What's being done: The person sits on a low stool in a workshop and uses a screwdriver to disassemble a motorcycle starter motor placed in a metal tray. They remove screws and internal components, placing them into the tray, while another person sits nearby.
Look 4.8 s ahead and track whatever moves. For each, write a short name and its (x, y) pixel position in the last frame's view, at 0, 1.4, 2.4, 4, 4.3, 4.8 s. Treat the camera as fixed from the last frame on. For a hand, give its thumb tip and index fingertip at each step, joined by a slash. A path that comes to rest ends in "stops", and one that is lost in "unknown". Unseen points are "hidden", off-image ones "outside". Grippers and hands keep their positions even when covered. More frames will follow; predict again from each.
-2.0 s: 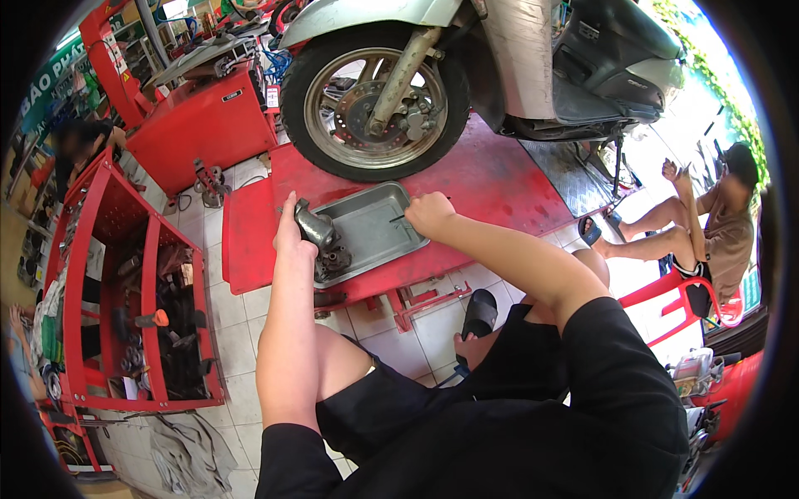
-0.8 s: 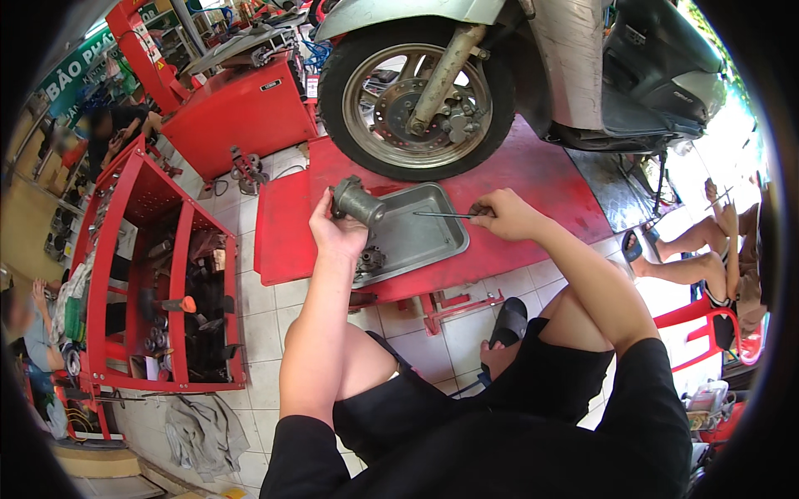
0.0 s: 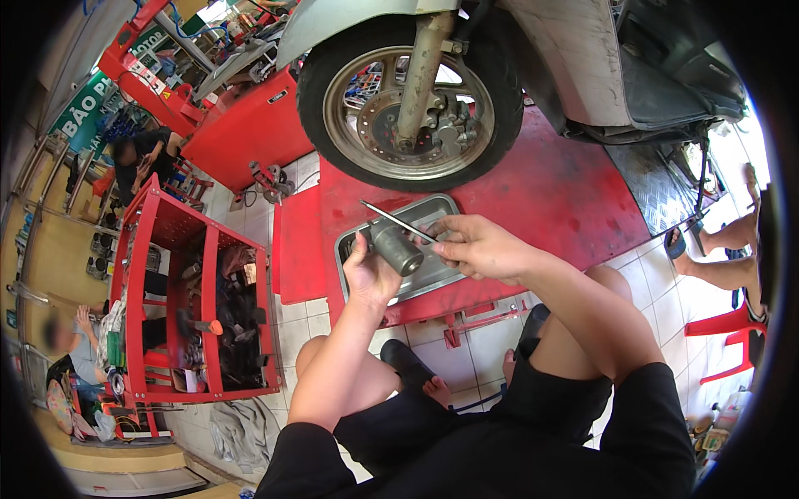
silver cylindrical starter motor: (393, 246) (396, 245) (408, 237) (415, 237) stops
long dark screwdriver: (416, 232) (429, 279) (448, 269) stops
left hand: (348, 231)/(390, 220) (350, 217)/(391, 222) (360, 206)/(394, 217) (368, 204)/(404, 214) (368, 205)/(407, 215) (374, 205)/(408, 215)
right hand: (436, 247)/(426, 239) (443, 281)/(451, 299) (442, 279)/(456, 289) (454, 281)/(462, 283) (451, 280)/(457, 284) (459, 284)/(454, 285)

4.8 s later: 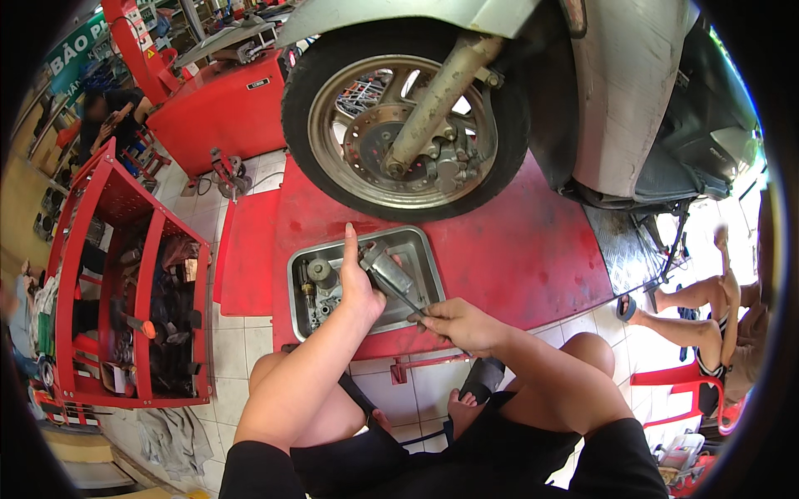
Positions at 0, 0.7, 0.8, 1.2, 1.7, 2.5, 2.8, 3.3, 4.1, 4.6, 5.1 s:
silver cylindrical starter motor: (387, 271) (396, 278) (398, 279) (399, 279) (404, 281) (399, 280) (398, 277) (400, 283) (379, 275) (409, 267) (418, 265)
long dark screwdriver: (417, 311) (417, 331) (418, 334) (422, 334) (424, 330) (423, 331) (421, 333) (426, 329) (439, 312) (448, 313) (452, 315)
left hand: (344, 227)/(378, 243) (358, 230)/(390, 249) (360, 230)/(392, 250) (362, 228)/(396, 247) (367, 227)/(399, 249) (364, 228)/(399, 249) (361, 227)/(397, 248) (367, 229)/(396, 248) (358, 226)/(372, 244) (408, 237)/(402, 239) (424, 243)/(414, 232)
right hand: (423, 326)/(415, 325) (418, 348)/(417, 347) (420, 352)/(415, 346) (422, 350)/(417, 341) (419, 349)/(427, 339) (422, 353)/(423, 335) (420, 352)/(419, 340) (426, 354)/(429, 331) (459, 331)/(457, 316) (470, 322)/(466, 311) (475, 326)/(470, 317)

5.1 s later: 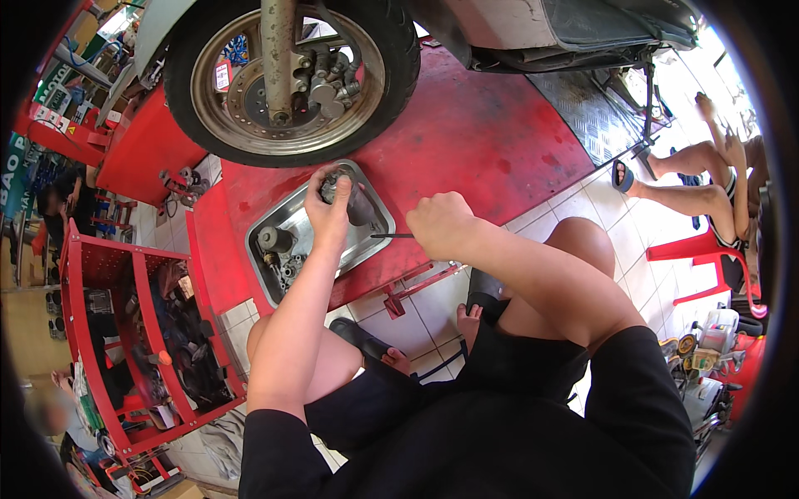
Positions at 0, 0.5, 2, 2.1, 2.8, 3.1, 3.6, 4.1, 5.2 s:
silver cylindrical starter motor: (351, 198) (295, 210) (287, 227) (288, 227) (255, 280) (262, 306) (347, 252) (307, 282) (268, 235)
long dark screwdriver: (408, 236) (379, 189) (381, 200) (381, 199) hidden hidden hidden (448, 238) (377, 242)
left hand: (343, 175)/(338, 168) (235, 190)/(270, 190) (236, 206)/(269, 210) (236, 206)/(269, 210) (197, 265)/(235, 258) (207, 285)/(246, 279) (297, 223)/(335, 216) (256, 273)/(284, 254) (233, 215)/(260, 206)
right hand: (436, 240)/(429, 231) (396, 202)/(396, 195) (403, 206)/(403, 198) (402, 207)/(402, 199) (352, 230)/(344, 216) (367, 219)/(355, 207) (430, 219)/(426, 208) (443, 249)/(452, 238) (385, 255)/(393, 257)

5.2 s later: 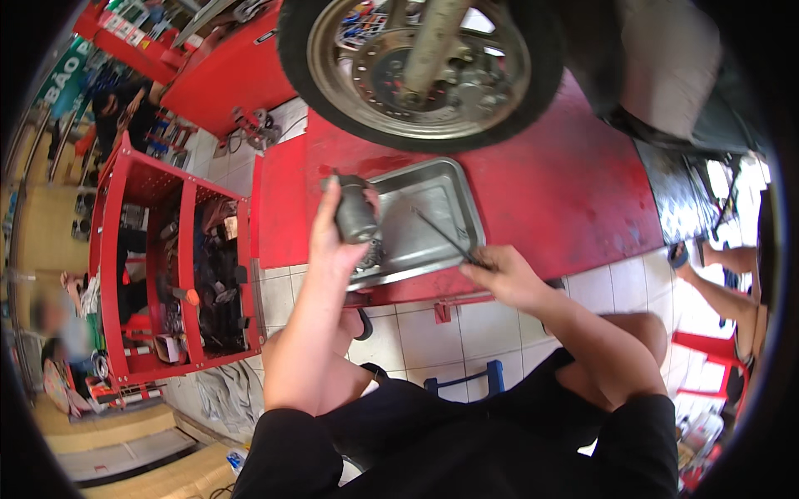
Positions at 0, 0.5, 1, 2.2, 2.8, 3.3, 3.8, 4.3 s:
silver cylindrical starter motor: (355, 210) (383, 228) (378, 251) (405, 229) (425, 233) (434, 230) (429, 240) (419, 246)
long dark screwdriver: (462, 251) (454, 259) (462, 258) (451, 250) (462, 257) (475, 251) (473, 256) (485, 250)
left hand: (325, 178)/(353, 176) (351, 197)/(385, 199) (342, 207)/(387, 217) (368, 218)/(389, 208) (388, 210)/(407, 205) (392, 212)/(416, 208) (373, 207)/(443, 209) (389, 207)/(441, 215)
right hand: (467, 267)/(471, 270) (458, 268)/(460, 277) (468, 269)/(467, 271) (456, 263)/(451, 258) (459, 263)/(455, 270) (469, 253)/(469, 268) (472, 262)/(471, 275) (490, 250)/(478, 238)

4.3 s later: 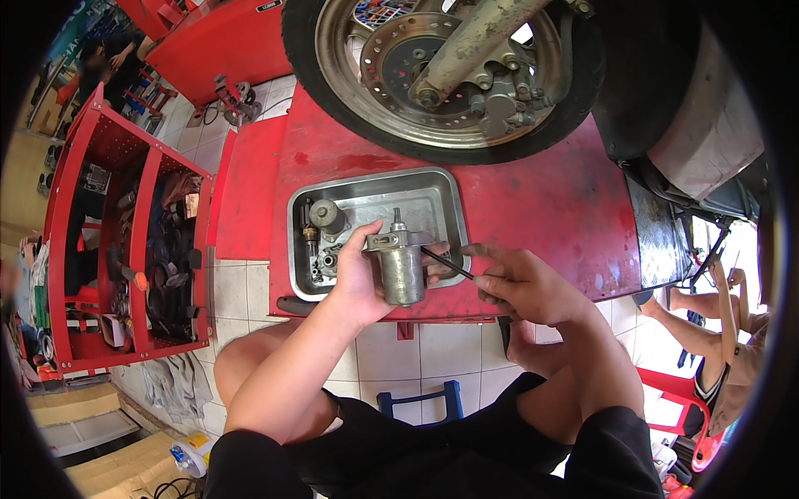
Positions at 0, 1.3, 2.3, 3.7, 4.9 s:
silver cylindrical starter motor: (401, 263) (367, 239) (369, 242) (376, 242) (397, 245)
long dark screwdriver: (474, 278) (459, 269) (463, 269) (466, 276) (487, 254)
left hand: (374, 215)/(429, 232) (347, 187)/(361, 201) (337, 191)/(368, 208) (346, 195)/(372, 210) (370, 199)/(391, 216)
right hand: (481, 280)/(468, 263) (474, 278)/(471, 280) (478, 281)/(475, 275) (482, 287)/(480, 288) (487, 262)/(490, 242)

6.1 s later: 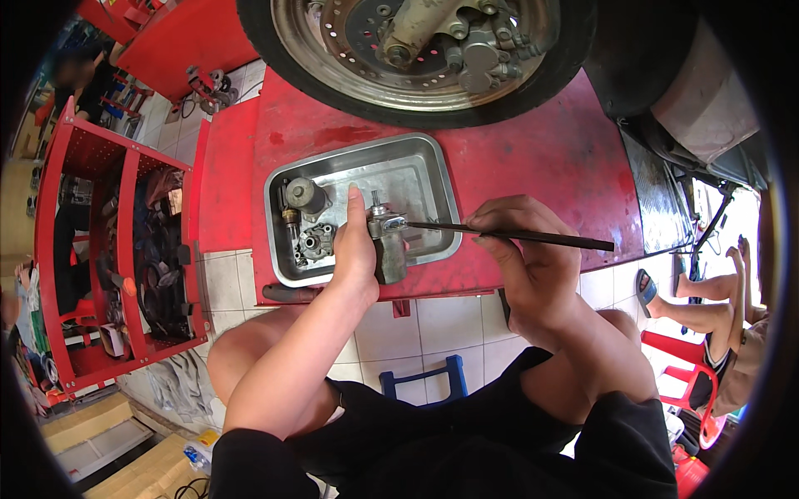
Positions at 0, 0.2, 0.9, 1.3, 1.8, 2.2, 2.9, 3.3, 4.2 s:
left hand: (352, 186)/(392, 209) (354, 187)/(394, 210) (354, 188)/(393, 210) (359, 189)/(397, 213) (367, 191)/(404, 218) (366, 193)/(404, 220) (364, 194)/(399, 219) (359, 190)/(396, 213) (360, 188)/(396, 212)

